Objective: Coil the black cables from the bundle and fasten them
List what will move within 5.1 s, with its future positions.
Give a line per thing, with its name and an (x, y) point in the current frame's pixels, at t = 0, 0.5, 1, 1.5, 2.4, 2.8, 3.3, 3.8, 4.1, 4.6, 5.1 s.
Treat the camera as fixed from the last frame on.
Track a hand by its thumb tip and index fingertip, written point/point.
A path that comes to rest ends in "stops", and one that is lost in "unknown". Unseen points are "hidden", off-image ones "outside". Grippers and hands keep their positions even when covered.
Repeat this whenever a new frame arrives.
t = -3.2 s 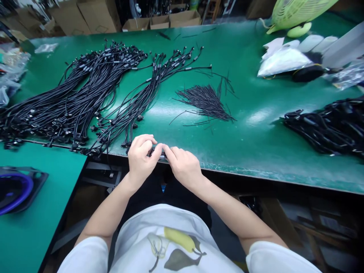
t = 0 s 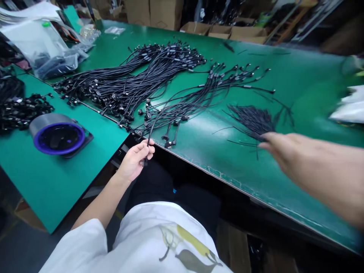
black cable: (168, 104) (198, 165) (178, 138) (207, 166) (204, 172) (199, 181) (203, 189) (201, 184) (199, 187) (204, 189) (209, 189)
left hand: (151, 147)/(153, 152) (191, 180)/(198, 184) (167, 146)/(171, 133) (204, 176)/(198, 186) (206, 182)/(200, 187) (210, 196)/(205, 190) (213, 189)/(204, 196) (199, 184)/(193, 184) (207, 189)/(199, 194) (217, 190)/(211, 198) (209, 189)/(202, 193)

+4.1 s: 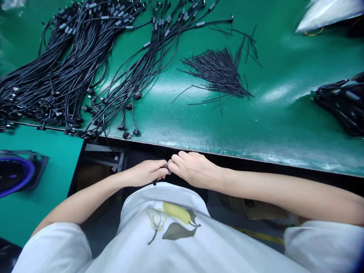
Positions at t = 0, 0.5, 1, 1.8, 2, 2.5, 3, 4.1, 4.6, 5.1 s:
black cable: (166, 168) (169, 169) (174, 167) (160, 132) (161, 132) (164, 137) (165, 143) hidden hidden hidden
black cable: hidden hidden hidden hidden hidden hidden hidden (169, 166) (160, 166) (165, 175)
black twist tie: hidden hidden hidden (247, 63) (248, 66) (161, 137) hidden hidden hidden hidden
left hand: (170, 169)/(165, 176) (175, 168)/(176, 175) (172, 168)/(168, 174) (162, 137)/(163, 146) (163, 139)/(164, 147) (164, 140)/(171, 134) (166, 149)/(173, 142) (141, 171)/(142, 165) (145, 179)/(148, 172) (159, 173)/(162, 174)
right hand: (174, 165)/(175, 167) (177, 168)/(179, 168) (175, 169)/(179, 167) (252, 63)/(245, 65) (249, 67)/(244, 69) (171, 143)/(170, 147) (171, 157)/(159, 162) (201, 172)/(196, 175) (173, 164)/(171, 164) (166, 182)/(170, 185)

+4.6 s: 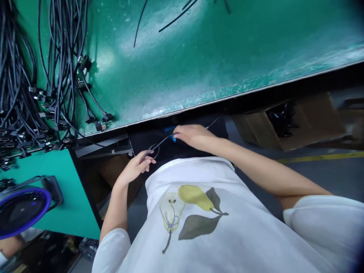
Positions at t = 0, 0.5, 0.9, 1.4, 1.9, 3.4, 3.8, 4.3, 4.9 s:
black cable: (162, 142) (170, 150) (158, 148) (148, 153) (135, 149) (165, 162) (170, 161) (175, 160) (165, 142)
left hand: (151, 162)/(153, 152) (162, 152)/(167, 150) (139, 161)/(150, 164) (135, 160)/(147, 155) (121, 158)/(129, 145) (162, 169)/(169, 173) (171, 165)/(168, 170) (173, 159)/(172, 169) (161, 147)/(167, 157)
right hand: (176, 134)/(175, 135) (174, 157)/(180, 158) (178, 138)/(179, 137) (184, 138)/(172, 140) (191, 143)/(188, 141) (160, 145)/(159, 154) (174, 165)/(169, 165) (178, 160)/(181, 160) outside

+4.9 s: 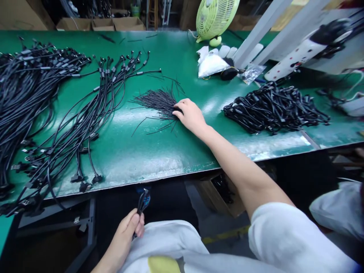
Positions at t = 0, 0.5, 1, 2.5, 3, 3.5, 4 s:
black cable: (142, 206) (143, 205) (137, 194) hidden hidden (160, 241) (141, 188)
black twist tie: hidden (174, 108) (151, 165) hidden hidden hidden (143, 196)
left hand: (138, 212)/(141, 224) (142, 209)/(143, 221) (135, 203)/(144, 203) unknown
right hand: (176, 111)/(175, 109) (178, 109)/(176, 111) (155, 163)/(152, 163) unknown

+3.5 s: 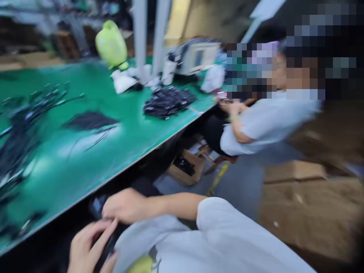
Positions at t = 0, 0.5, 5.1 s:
black cable: (104, 220) (85, 196) hidden
left hand: (119, 239)/(120, 217) (94, 206)/(88, 190) outside
right hand: (109, 210)/(108, 207) (91, 200)/(84, 203) (84, 137)/(76, 134)

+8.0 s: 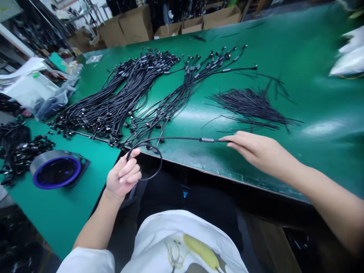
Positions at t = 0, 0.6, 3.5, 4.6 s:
black cable: (156, 144) (164, 142) (201, 198) (188, 159)
left hand: (125, 155)/(133, 150) (148, 146)/(156, 139) unknown
right hand: (230, 145)/(220, 141) (215, 182)/(206, 183) (198, 207)/(204, 198) (262, 91)/(254, 93)

